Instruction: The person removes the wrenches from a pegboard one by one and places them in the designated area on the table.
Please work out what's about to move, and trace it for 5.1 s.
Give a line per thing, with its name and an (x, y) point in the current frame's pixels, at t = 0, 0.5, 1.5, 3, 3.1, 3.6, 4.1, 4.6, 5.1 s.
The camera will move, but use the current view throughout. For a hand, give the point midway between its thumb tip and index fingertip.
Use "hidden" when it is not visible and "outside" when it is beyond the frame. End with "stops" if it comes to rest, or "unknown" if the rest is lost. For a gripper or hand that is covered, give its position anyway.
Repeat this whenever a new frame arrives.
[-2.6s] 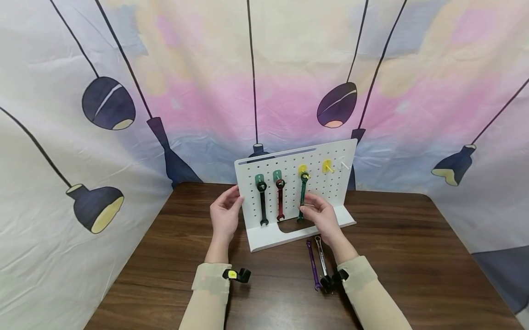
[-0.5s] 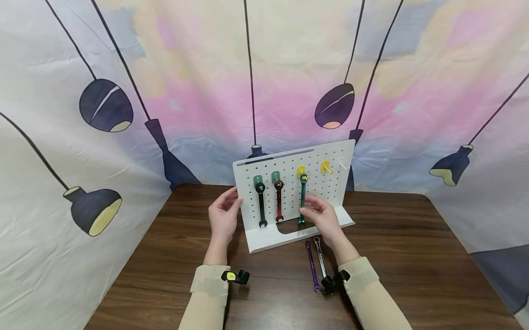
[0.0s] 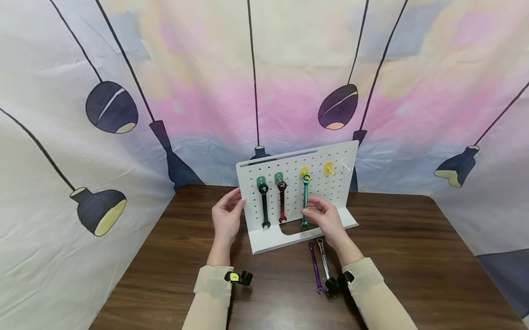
green wrench: (306, 202) (308, 204) (311, 204) (315, 214) (316, 216) (326, 233) (337, 245) (339, 253) (337, 257)
right hand: (298, 206) (300, 208) (303, 208) (306, 216) (307, 218) (318, 233) (328, 244) (330, 251) (329, 255)

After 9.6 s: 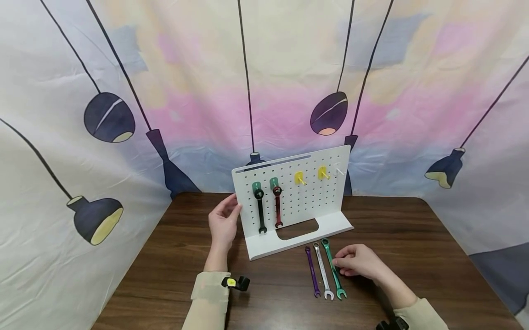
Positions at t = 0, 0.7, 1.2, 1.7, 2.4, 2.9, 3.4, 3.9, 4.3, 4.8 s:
right hand: (329, 263) (329, 256) (325, 251) (316, 239) (303, 229) (293, 224) (282, 217) (278, 209) (275, 202) (275, 205)

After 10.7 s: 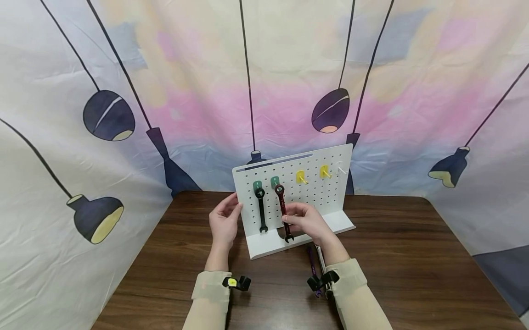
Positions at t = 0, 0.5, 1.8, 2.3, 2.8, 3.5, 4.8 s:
red wrench: (284, 214) (284, 214) (308, 225) (328, 241) (340, 249) (345, 259) (345, 264)
right hand: (276, 215) (277, 217) (301, 229) (320, 240) (332, 247) (336, 258) (336, 262)

